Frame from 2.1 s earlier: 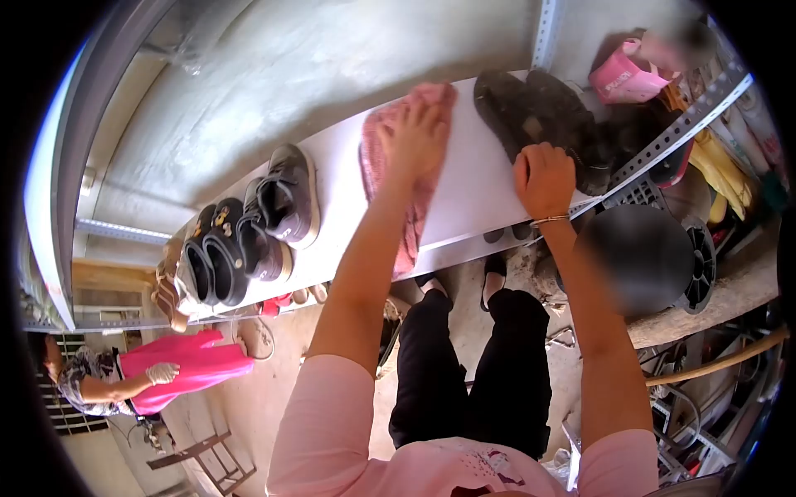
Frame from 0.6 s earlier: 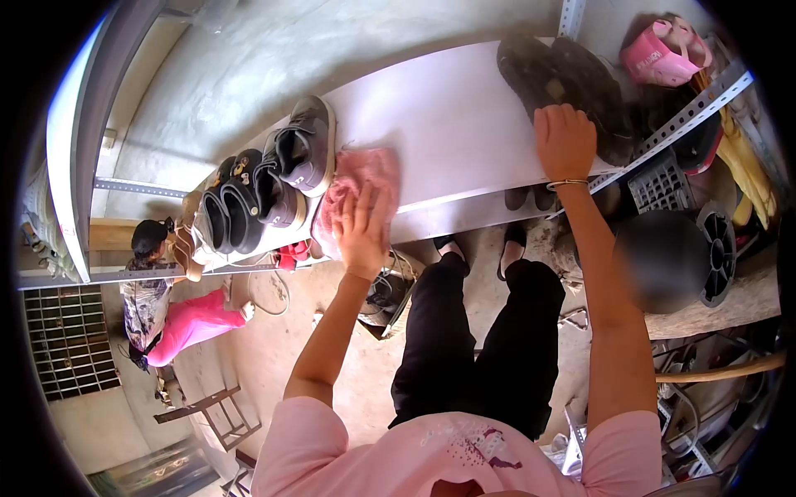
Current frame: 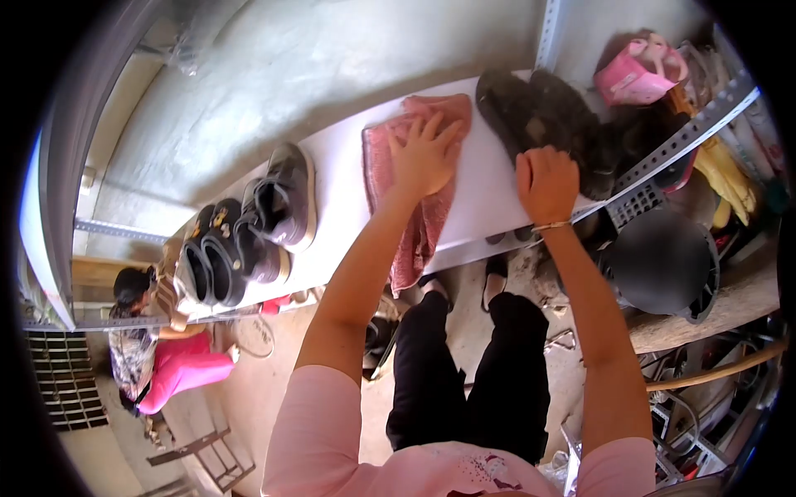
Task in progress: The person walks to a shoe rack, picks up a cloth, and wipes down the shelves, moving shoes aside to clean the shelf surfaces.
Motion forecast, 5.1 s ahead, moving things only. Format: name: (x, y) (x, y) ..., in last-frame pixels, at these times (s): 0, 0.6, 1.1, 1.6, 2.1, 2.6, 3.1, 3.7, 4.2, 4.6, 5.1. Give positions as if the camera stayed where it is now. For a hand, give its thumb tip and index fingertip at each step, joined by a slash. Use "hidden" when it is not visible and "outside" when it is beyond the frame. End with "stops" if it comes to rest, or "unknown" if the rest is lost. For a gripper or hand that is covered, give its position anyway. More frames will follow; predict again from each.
pink cloth: (410, 180) (373, 214) (330, 347) (398, 189) (434, 239) (325, 283) (442, 191) (382, 193) (316, 308) (258, 295) (286, 262)
gray sneaker: (291, 196) (291, 196) (291, 196) (291, 196) (291, 196) (291, 196) (291, 196) (291, 196) (291, 196) (289, 214) (314, 172)
gray sneaker: (260, 234) (260, 234) (260, 234) (260, 234) (260, 234) (260, 234) (260, 234) (260, 234) (260, 234) (254, 210) (275, 176)
left hand: (457, 144)/(460, 125) (361, 166)/(348, 149) (286, 324)/(295, 315) (410, 119)/(391, 96) (435, 248)/(444, 232) (282, 257)/(274, 224) (454, 157)/(456, 129) (365, 151)/(344, 137) (265, 307)/(272, 300) (248, 231)/(242, 250) (274, 198)/(269, 203)

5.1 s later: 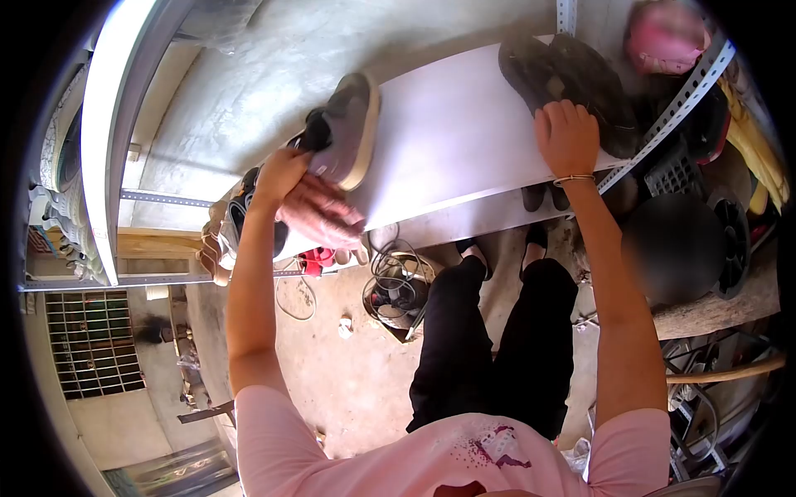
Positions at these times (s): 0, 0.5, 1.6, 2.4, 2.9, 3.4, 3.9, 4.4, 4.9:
pink cloth: (321, 211) (429, 187) (355, 152) (313, 207) (348, 294) (300, 262) (309, 296) (307, 311) (368, 160)
gray sneaker: (347, 130) (480, 102) stops
gray sneaker: (311, 134) (409, 108) (417, 121) stops
black clog with charms: (252, 189) (252, 189) (252, 189) (262, 239) (268, 236) (265, 212) stops
left hand: (310, 153)/(307, 160) (415, 137)/(402, 154) (353, 104)/(337, 95) (326, 204)/(309, 190) (313, 275)/(308, 271) (281, 233)/(274, 219) (285, 300)/(291, 283) (279, 300)/(273, 298) (380, 143)/(368, 124)

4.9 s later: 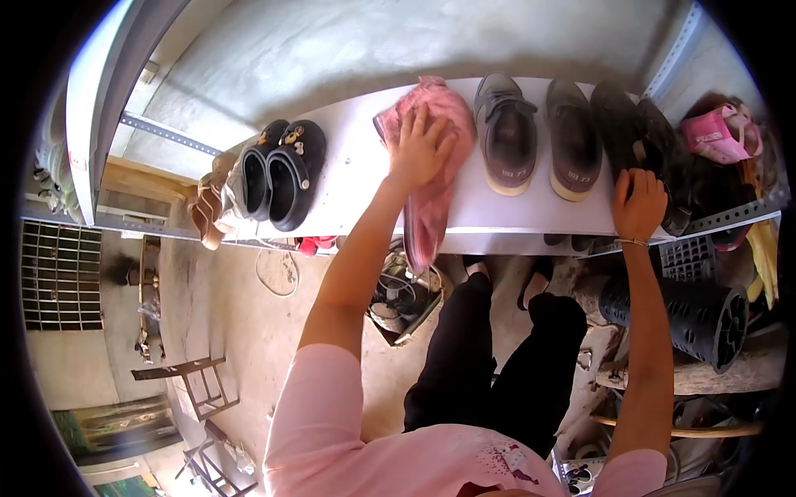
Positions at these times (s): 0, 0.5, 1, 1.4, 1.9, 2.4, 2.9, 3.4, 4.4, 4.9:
pink cloth: (433, 155) (382, 124) (365, 197) (349, 181) (338, 210) (348, 243) (351, 274) (358, 148) (405, 120) (445, 165)
black clog with charms: (295, 174) (295, 174) (291, 198) (284, 191) (284, 205) (285, 192) stops
left hand: (453, 142)/(444, 116) (383, 111)/(368, 101) (356, 197)/(352, 180) (340, 168)/(338, 155) (323, 223)/(324, 208) (321, 265)/(325, 247) (347, 266)/(340, 248) (389, 162)/(370, 144) (423, 94)/(407, 84) (465, 146)/(448, 124)

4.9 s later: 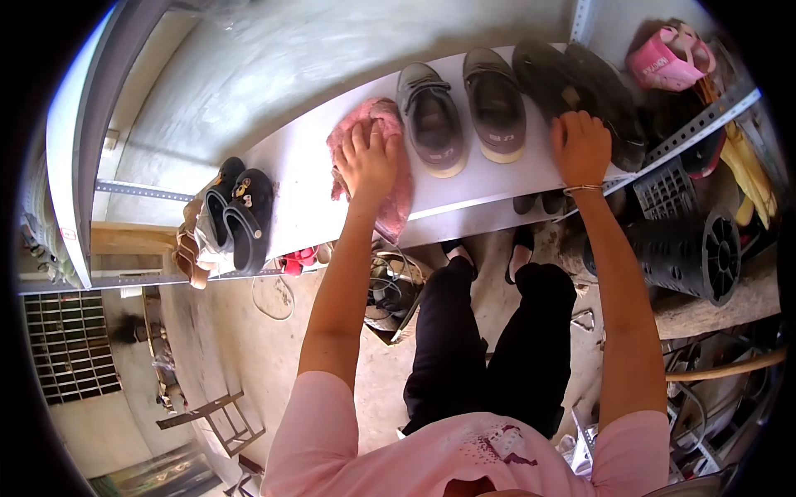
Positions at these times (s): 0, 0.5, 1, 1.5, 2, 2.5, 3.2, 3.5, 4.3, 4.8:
pink cloth: (379, 162) (395, 145) (396, 140) (315, 153) (384, 184) (511, 189) (335, 228) (359, 214) (320, 249) (326, 401)
gray sneaker: (432, 119) (449, 111) stops
left hand: (393, 139)/(375, 123) (415, 123)/(399, 107) (413, 116)/(399, 101) (313, 122)/(297, 122) (402, 201)/(390, 178) (515, 211)/(522, 198) (343, 249)/(339, 232) (360, 224)/(356, 203) (304, 243)/(290, 226) (310, 393)/(313, 384)
right hand: (558, 120)/(565, 124) (556, 119)/(565, 124) (556, 120)/(564, 124) (558, 120)/(566, 125) (558, 120)/(566, 127) (557, 120)/(566, 126) (559, 121)/(567, 126) (559, 120)/(566, 125) (555, 117)/(562, 120) (577, 276)/(579, 275)

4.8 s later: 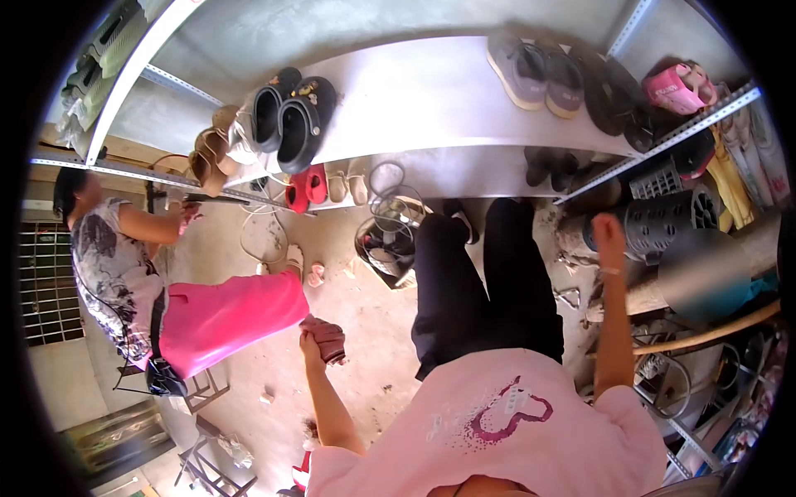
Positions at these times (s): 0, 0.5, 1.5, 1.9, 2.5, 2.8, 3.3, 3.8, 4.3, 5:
pink cloth: (326, 339) (391, 315) (580, 207) (535, 173) (566, 168) (554, 162) (514, 189) (429, 116) (384, 57) (383, 95)
left hand: (311, 329)/(314, 320) (374, 304)/(377, 297) (462, 138)/(457, 110) (454, 118)/(437, 95) (455, 116)/(440, 93) (455, 116)/(438, 93) (500, 191)/(479, 160) (463, 116)/(454, 96) (409, 46)/(402, 34) (405, 88)/(389, 72)
right hand: (599, 220)/(598, 221) (578, 289)/(572, 288) (586, 198)/(585, 195) (556, 154)/(562, 154) (582, 150)/(586, 150) (562, 143)/(567, 144) (517, 186)/(516, 175) (488, 116)/(491, 116) (480, 119)/(491, 123) (480, 120)/(493, 126)

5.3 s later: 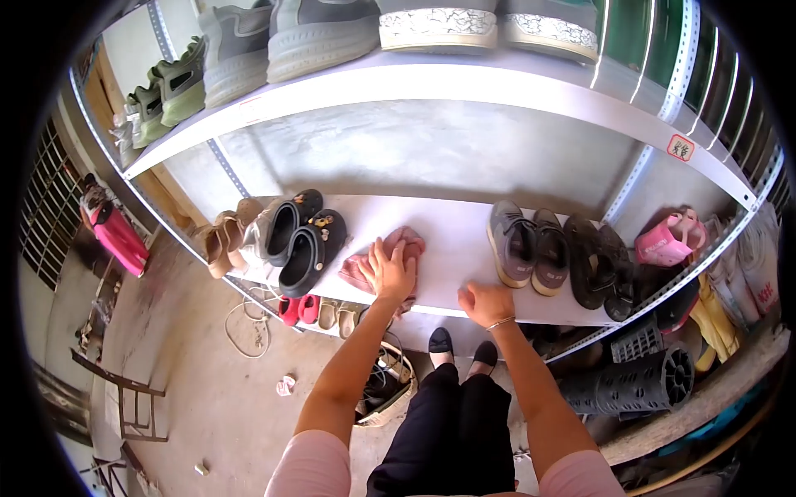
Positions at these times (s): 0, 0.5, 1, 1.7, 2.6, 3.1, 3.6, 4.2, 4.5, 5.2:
pink cloth: (386, 261) (404, 273) (404, 273) (404, 273) (367, 227) (413, 116) (369, 119) (696, 160) (655, 145) (292, 373)
left hand: (409, 260)/(401, 242) (417, 83)/(447, 110) (427, 146)/(438, 161) (390, 272)/(382, 250) (363, 240)/(366, 203) (382, 132)/(420, 85) (358, 138)/(357, 91) (682, 165)/(670, 146) (633, 154)/(634, 130) (301, 355)/(299, 353)

